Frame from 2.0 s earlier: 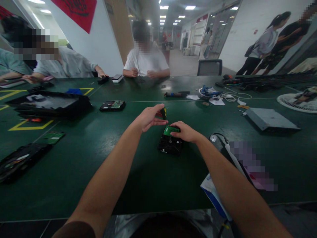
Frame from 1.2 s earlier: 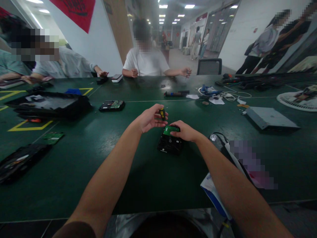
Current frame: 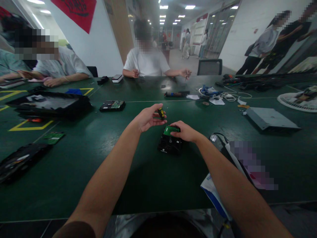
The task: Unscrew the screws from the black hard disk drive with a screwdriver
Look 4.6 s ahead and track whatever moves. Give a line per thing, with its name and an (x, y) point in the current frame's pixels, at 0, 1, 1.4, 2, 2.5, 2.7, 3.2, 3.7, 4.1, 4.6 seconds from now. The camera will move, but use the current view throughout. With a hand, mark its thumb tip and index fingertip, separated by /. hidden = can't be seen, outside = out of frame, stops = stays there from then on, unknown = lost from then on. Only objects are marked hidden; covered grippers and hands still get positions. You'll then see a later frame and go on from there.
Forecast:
left hand: (163, 104)/(165, 112) (166, 103)/(164, 107) (164, 104)/(164, 106) (163, 105)/(166, 104) (166, 107)/(166, 104) (169, 108)/(165, 105) (163, 106)/(163, 104) (166, 107)/(168, 100) stops

